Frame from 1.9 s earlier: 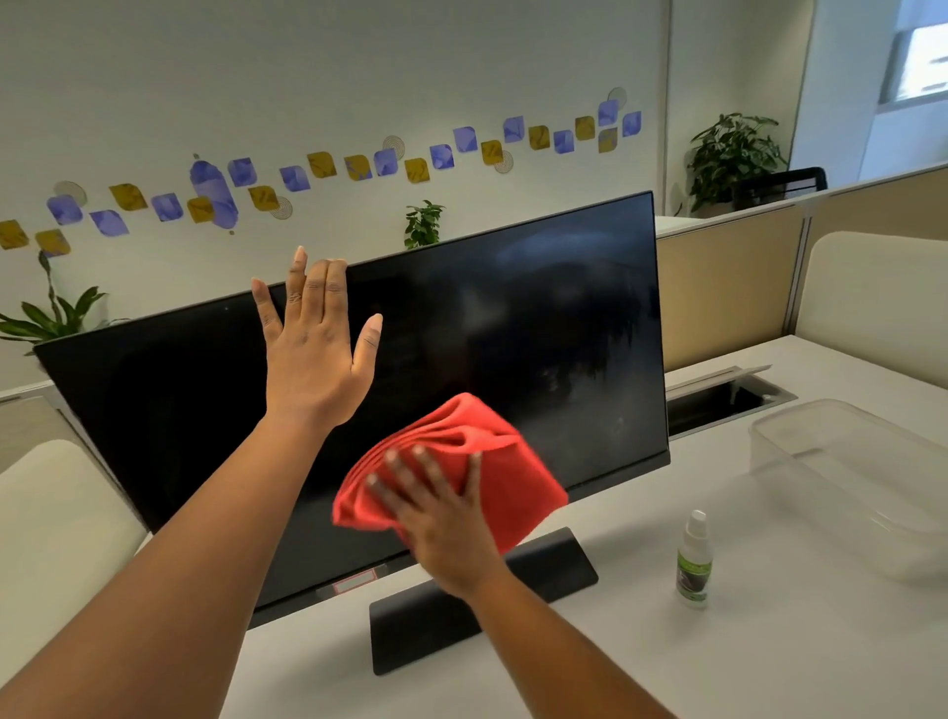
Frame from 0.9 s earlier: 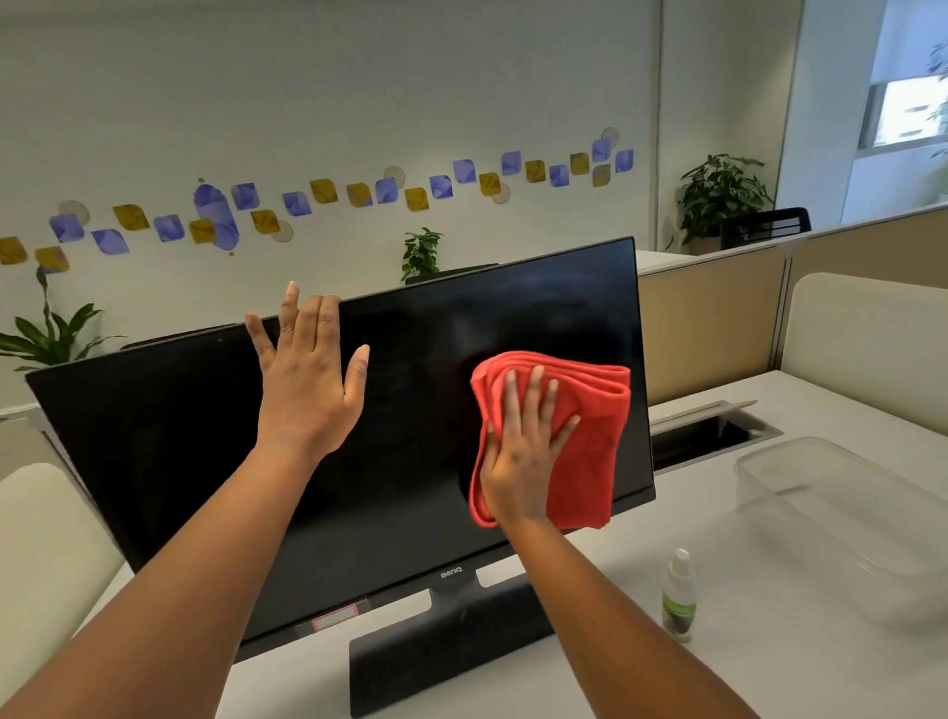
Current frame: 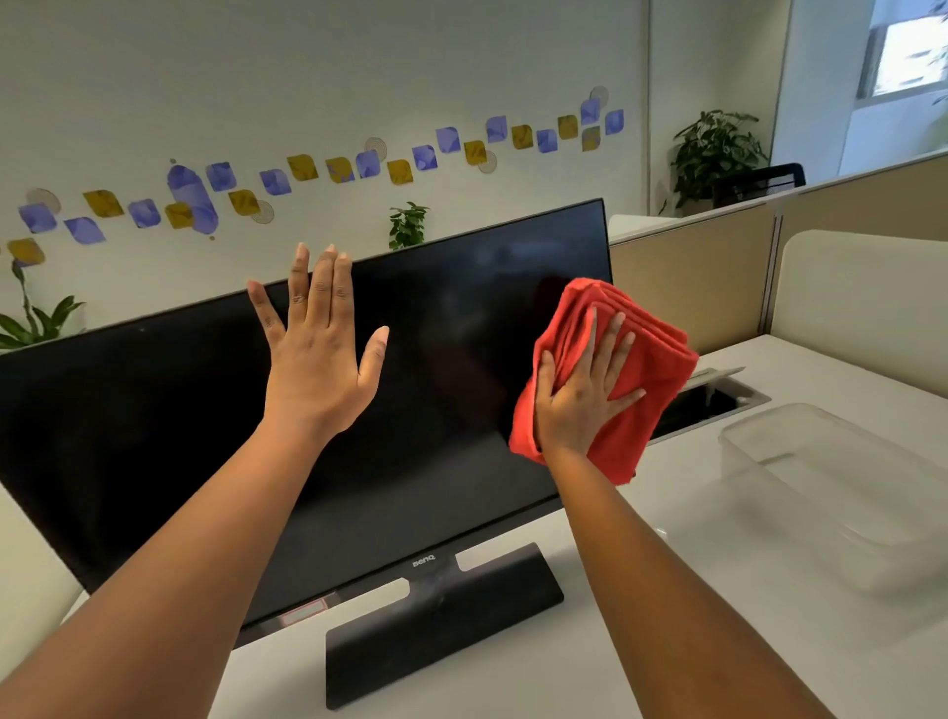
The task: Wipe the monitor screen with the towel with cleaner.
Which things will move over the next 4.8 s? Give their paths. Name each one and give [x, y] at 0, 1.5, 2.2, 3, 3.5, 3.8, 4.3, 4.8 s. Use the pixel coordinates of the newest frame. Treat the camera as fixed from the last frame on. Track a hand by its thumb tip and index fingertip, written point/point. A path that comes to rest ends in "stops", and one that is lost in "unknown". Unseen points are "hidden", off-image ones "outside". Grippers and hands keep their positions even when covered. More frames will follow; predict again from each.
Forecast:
red towel: [604, 379] [539, 407] [514, 461] [432, 355] [239, 391] [199, 448] [327, 439] [199, 481]
left hand: [384, 324]/[336, 249] [392, 329]/[332, 241] [345, 327]/[291, 241] [14, 405]/outside outside outside outside outside
right hand: [550, 348]/[602, 319] [495, 379]/[530, 331] [467, 442]/[482, 396] [329, 327]/[379, 275] [116, 403]/[141, 327] [99, 510]/[77, 447] [252, 445]/[248, 378] [120, 532]/[78, 467]

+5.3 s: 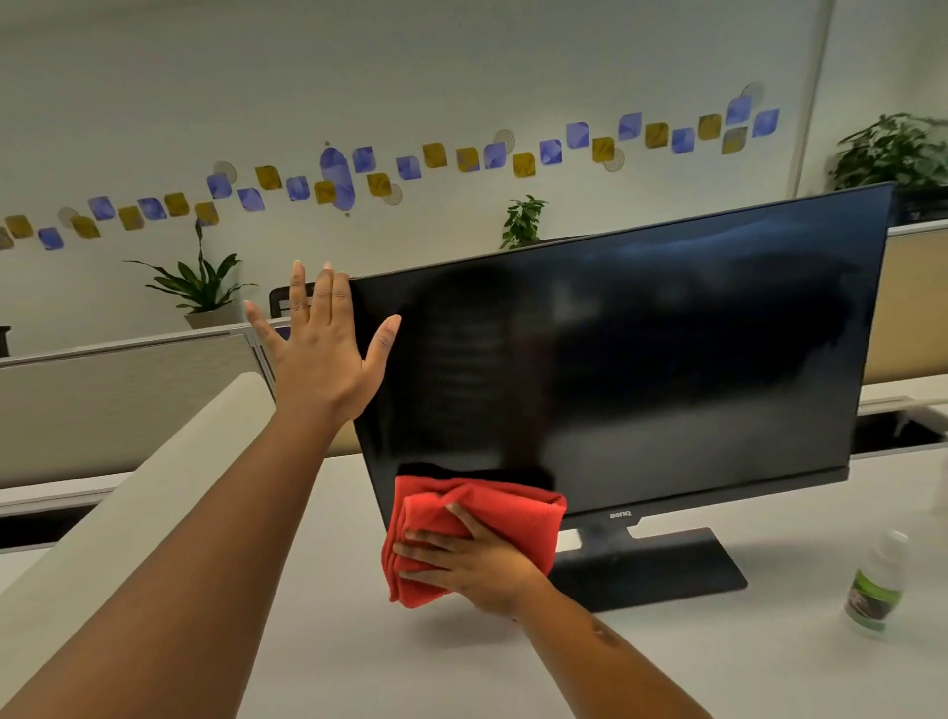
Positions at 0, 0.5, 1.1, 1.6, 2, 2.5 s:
red towel: [477, 531] [641, 521] [795, 423] [820, 294] [752, 365] [648, 488]
left hand: [392, 317]/[338, 263] [396, 311]/[340, 262] [492, 291]/[448, 233] [514, 299]/[469, 239] [515, 299]/[466, 241] [514, 287]/[466, 238]
right hand: [470, 585]/[418, 560] [624, 584]/[566, 548] [793, 417]/[814, 371] [751, 277]/[801, 226] [672, 350]/[719, 299] [607, 491]/[593, 442]

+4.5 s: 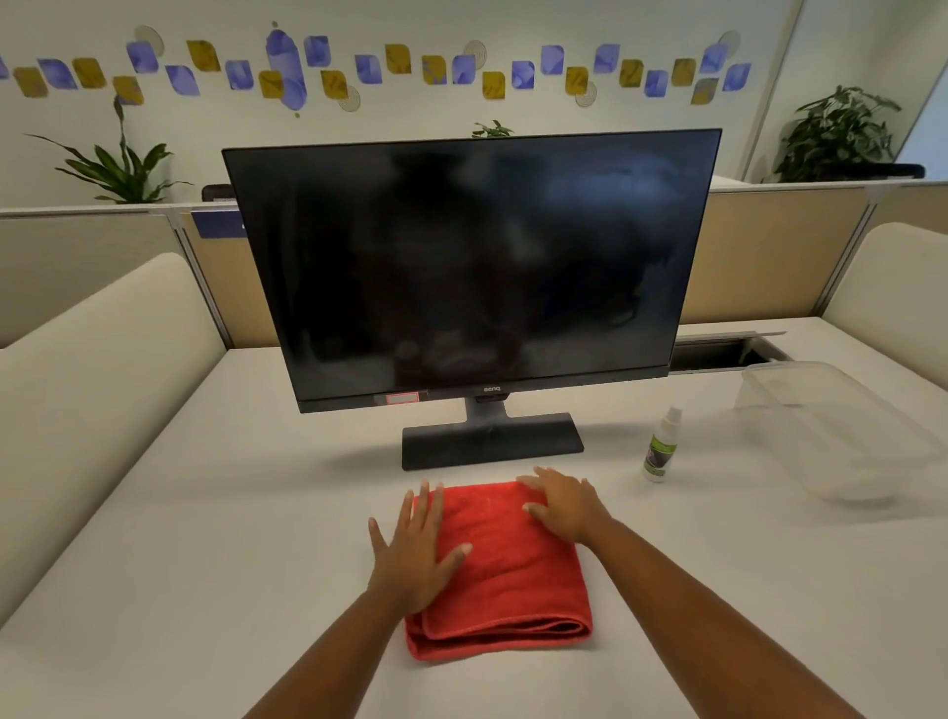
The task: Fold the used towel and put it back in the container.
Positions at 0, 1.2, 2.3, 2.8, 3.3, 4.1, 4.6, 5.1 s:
red towel: [499, 568] [494, 542] [555, 521] [720, 411] [826, 363] [834, 410] [840, 430] [824, 412]
left hand: [483, 536]/[437, 480] [422, 594]/[441, 552] [505, 520]/[481, 469] [599, 502]/[569, 453] [636, 466]/[609, 428] [639, 466]/[607, 431] [650, 469]/[617, 430] [653, 470]/[618, 428]
right hand: [518, 501]/[516, 471] [553, 543]/[532, 522] [596, 494]/[606, 467] [772, 384]/[758, 352] [882, 342]/[880, 310] [897, 422]/[871, 399] [844, 396]/[831, 389] [808, 423]/[828, 413]

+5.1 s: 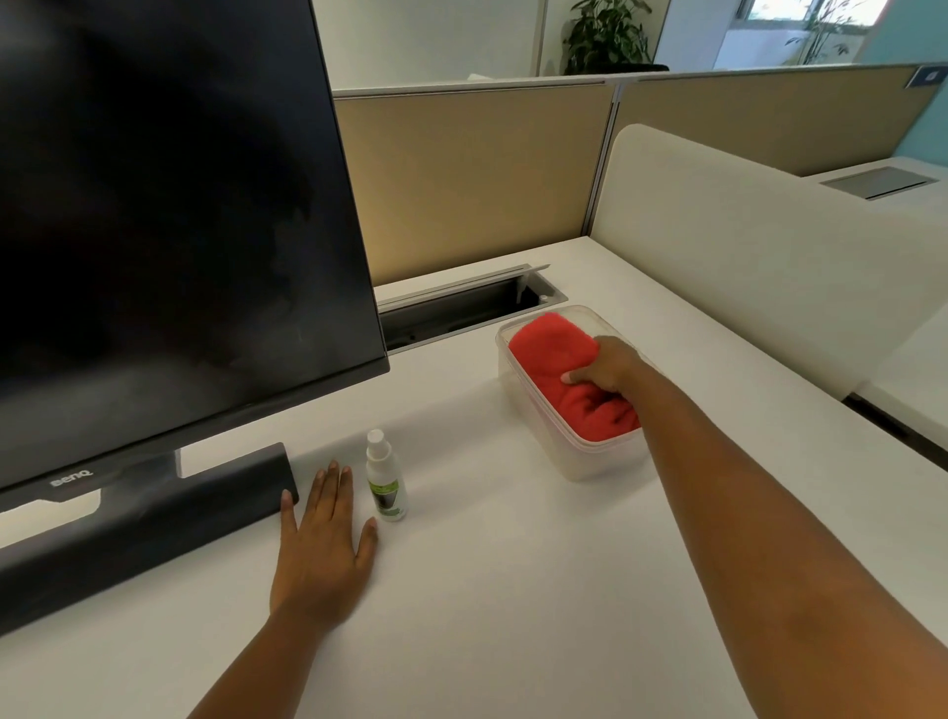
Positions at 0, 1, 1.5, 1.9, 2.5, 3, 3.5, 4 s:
red towel: [572, 377] [558, 401] [558, 401] [558, 401] [558, 401] [558, 401] [558, 401] [557, 393]
small white spray bottle with green label: [385, 476] [385, 476] [386, 474] [444, 399] [539, 329] [519, 346] stops
right hand: [563, 386]/[585, 365] [473, 347]/[464, 326] [379, 486]/[366, 445] [444, 411]/[435, 379] [534, 330]/[550, 304] [511, 352]/[517, 323] [576, 398]/[556, 348] [575, 433]/[553, 378]

